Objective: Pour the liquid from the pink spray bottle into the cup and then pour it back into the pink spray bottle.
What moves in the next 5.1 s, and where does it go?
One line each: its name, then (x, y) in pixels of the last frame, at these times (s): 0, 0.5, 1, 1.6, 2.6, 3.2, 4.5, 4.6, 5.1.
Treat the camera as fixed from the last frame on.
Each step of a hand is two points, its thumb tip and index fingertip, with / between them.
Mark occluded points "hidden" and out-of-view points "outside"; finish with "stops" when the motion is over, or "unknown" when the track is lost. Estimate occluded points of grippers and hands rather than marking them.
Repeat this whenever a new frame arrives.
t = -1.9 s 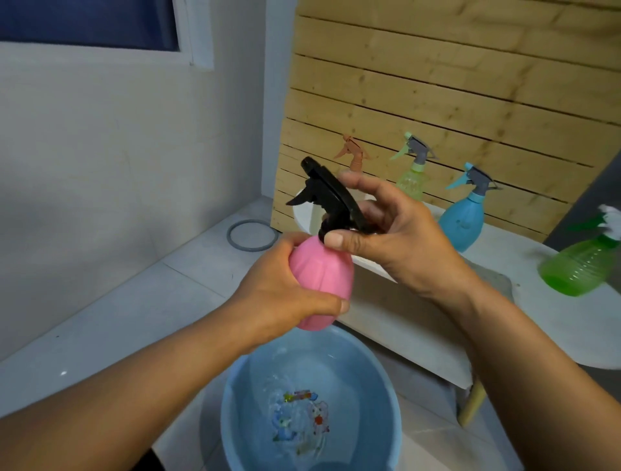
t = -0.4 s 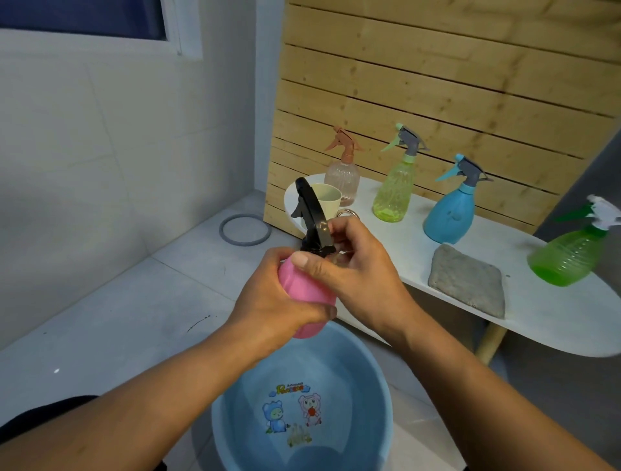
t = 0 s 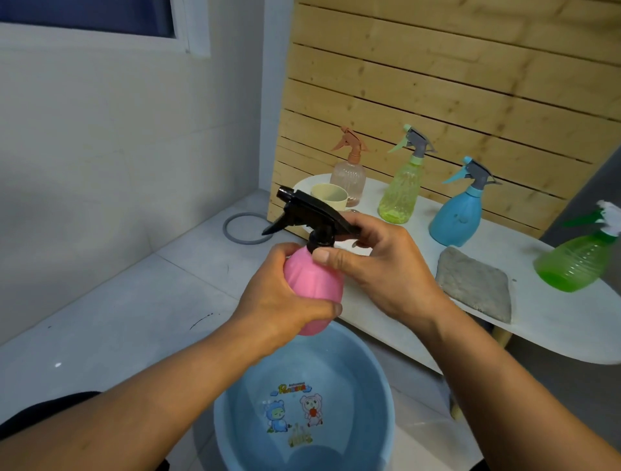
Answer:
pink spray bottle: (314, 285) (319, 289) (315, 289) (305, 283) (305, 277) (321, 299) (437, 191) (461, 186) (544, 194)
black spray head: (314, 216) (314, 217) (312, 212) (323, 217) (322, 217) (343, 236) (471, 96) (490, 94) (576, 128)
left hand: (345, 311)/(309, 243) (347, 317)/(321, 249) (346, 316)/(313, 245) (345, 305)/(307, 248) (339, 297)/(299, 237) (343, 322)/(332, 258) (455, 216)/(437, 161) (480, 208)/(464, 156) (515, 240)/(509, 204)
right hand: (316, 255)/(317, 226) (332, 246)/(332, 192) (311, 256)/(318, 223) (300, 254)/(328, 239) (376, 220)/(345, 223) (331, 255)/(319, 236) (459, 102)/(471, 96) (481, 101)/(493, 94) (566, 133)/(576, 128)

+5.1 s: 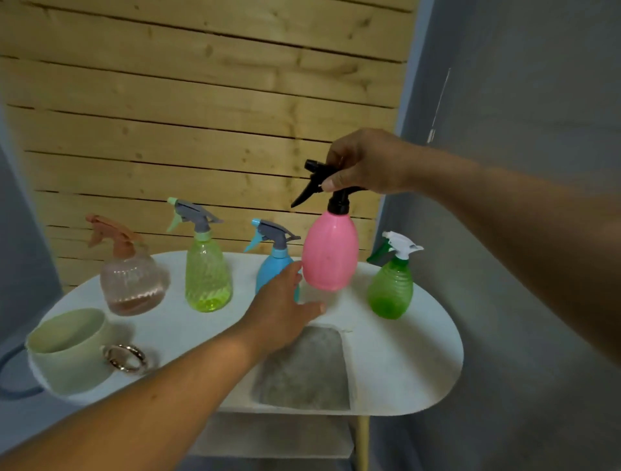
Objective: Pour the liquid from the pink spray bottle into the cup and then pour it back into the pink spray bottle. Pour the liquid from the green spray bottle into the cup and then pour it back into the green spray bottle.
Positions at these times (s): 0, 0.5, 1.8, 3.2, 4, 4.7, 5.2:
pink spray bottle: (330, 251) (337, 283) stops
black spray head: (326, 181) (337, 229) (338, 238) stops
green ribbed spray bottle: (391, 289) (391, 289) (397, 283) outside outside outside outside
white and green spray head: (398, 247) (398, 247) (395, 237) outside (108, 436) (95, 439) (273, 320)
left hand: (325, 306)/(310, 262) (339, 353)/(325, 313) (336, 345)/(327, 310) outside outside outside outside
right hand: (320, 187)/(328, 180) (334, 234)/(342, 226) (407, 251)/(405, 244) outside outside outside (256, 342)/(258, 354)

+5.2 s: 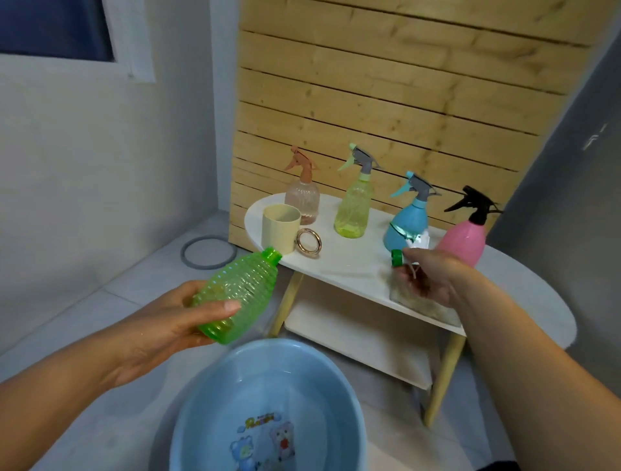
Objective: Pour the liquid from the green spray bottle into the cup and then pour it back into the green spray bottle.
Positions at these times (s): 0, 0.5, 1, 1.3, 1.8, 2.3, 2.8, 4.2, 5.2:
green ribbed spray bottle: (238, 295) (255, 300) (260, 304) (247, 305) (241, 374) (238, 387) (233, 399) (254, 333) (248, 342)
white and green spray head: (411, 247) (401, 268) (411, 268) stops
cream cup with metal ring handle: (280, 229) (280, 229) (280, 229) (281, 227) (263, 294) (279, 375) (299, 399) (291, 275) (286, 288)
left hand: (238, 318)/(236, 291) (257, 333)/(255, 300) (270, 344)/(260, 283) (264, 342)/(248, 280) (259, 412)/(236, 354) (245, 417)/(234, 367) (247, 427)/(232, 381) (263, 366)/(255, 311) (257, 374)/(249, 318)
right hand: (402, 253)/(399, 263) (401, 262)/(417, 280) (309, 228)/(318, 245) (301, 225)/(305, 239) (293, 285)/(301, 307) (294, 363)/(308, 383) (296, 403)/(297, 396) (318, 268)/(345, 283) (308, 278)/(335, 292)

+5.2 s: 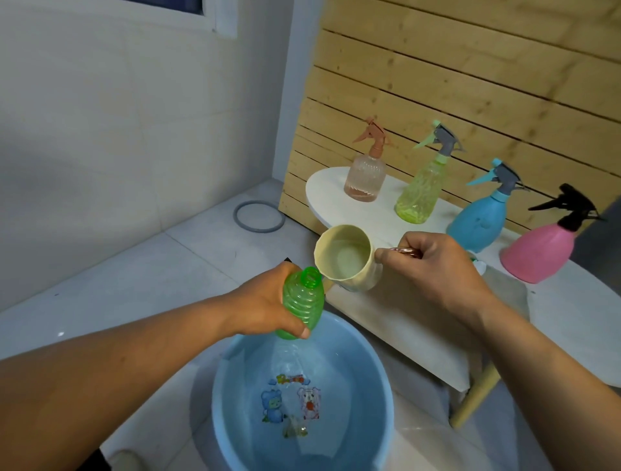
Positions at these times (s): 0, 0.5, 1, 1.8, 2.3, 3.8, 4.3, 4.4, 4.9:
cream cup with metal ring handle: (347, 257) (345, 257) (342, 254) (339, 251) (340, 250) (343, 249) (342, 246) (342, 244) (342, 238)
right hand: (377, 250)/(404, 268) (374, 249)/(396, 265) (372, 248)/(402, 266) (373, 245)/(400, 264) (370, 245)/(402, 265) (373, 249)/(406, 267) (371, 248)/(402, 264) (369, 247)/(400, 263) (370, 244)/(394, 258)

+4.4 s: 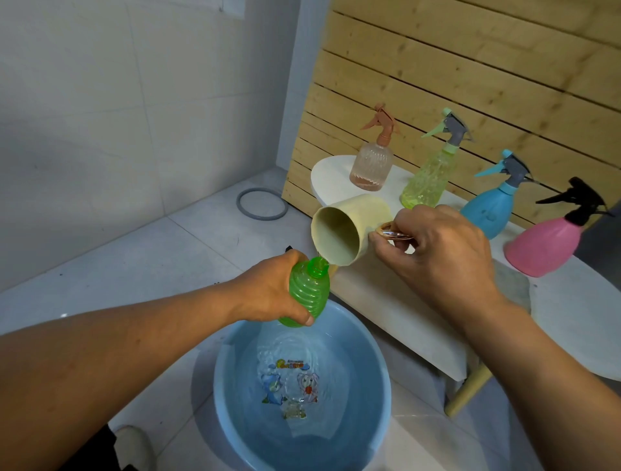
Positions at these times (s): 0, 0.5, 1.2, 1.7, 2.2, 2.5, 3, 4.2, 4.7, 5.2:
green ribbed spray bottle: (309, 290) (309, 289) (313, 282) (300, 286) (284, 333) (278, 337) (282, 326) (315, 293) stops
cream cup with metal ring handle: (348, 229) (349, 223) (348, 216) (332, 281) (322, 345) (307, 344) (310, 330) (347, 227) (349, 233) (348, 234)
left hand: (314, 322)/(313, 268) (316, 321)/(313, 268) (325, 314)/(317, 254) (308, 318)/(303, 272) (291, 359)/(287, 317) (283, 362)/(279, 320) (288, 355)/(288, 309) (329, 324)/(328, 264) stops
right hand: (376, 232)/(406, 250) (376, 230)/(401, 245) (379, 225)/(407, 248) (352, 275)/(356, 299) (328, 355)/(331, 351) (312, 360)/(317, 356) (333, 333)/(339, 349) (384, 221)/(413, 242) (385, 225)/(412, 243) (384, 225)/(408, 241)

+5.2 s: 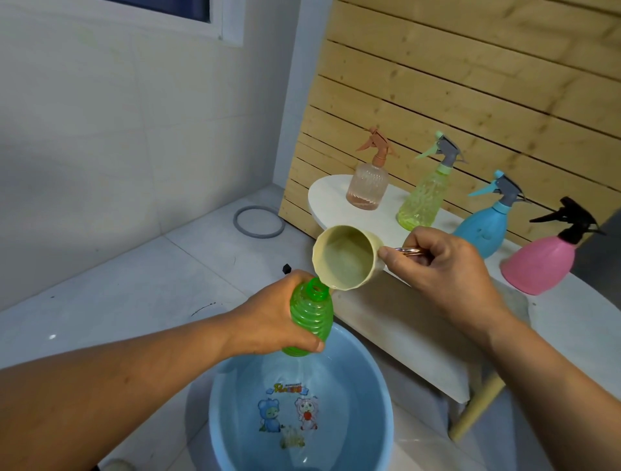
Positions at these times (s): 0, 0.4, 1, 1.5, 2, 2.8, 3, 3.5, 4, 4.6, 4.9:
green ribbed spray bottle: (310, 316) (311, 315) (312, 317) (312, 317) (312, 317) (314, 318) (315, 317) (317, 315) (314, 304) (302, 313) (294, 333)
cream cup with metal ring handle: (347, 257) (346, 257) (345, 256) (345, 254) (347, 252) (349, 248) (348, 247) (347, 241) (350, 264) (327, 366) (329, 372)
left hand: (328, 348)/(324, 284) (327, 349)/(324, 285) (327, 350)/(324, 288) (329, 351)/(325, 286) (328, 351)/(324, 288) (332, 350)/(328, 287) (333, 349)/(327, 288) (336, 347)/(330, 283) (332, 335)/(321, 280) (315, 344)/(304, 299) (305, 360)/(297, 317)
right hand: (383, 248)/(407, 265) (380, 249)/(412, 270) (378, 250)/(407, 270) (379, 250)/(408, 269) (380, 249)/(405, 268) (380, 251)/(404, 266) (379, 251)/(402, 265) (378, 251)/(402, 262) (385, 253)/(390, 286) (339, 367)/(349, 384) (333, 387)/(334, 385)

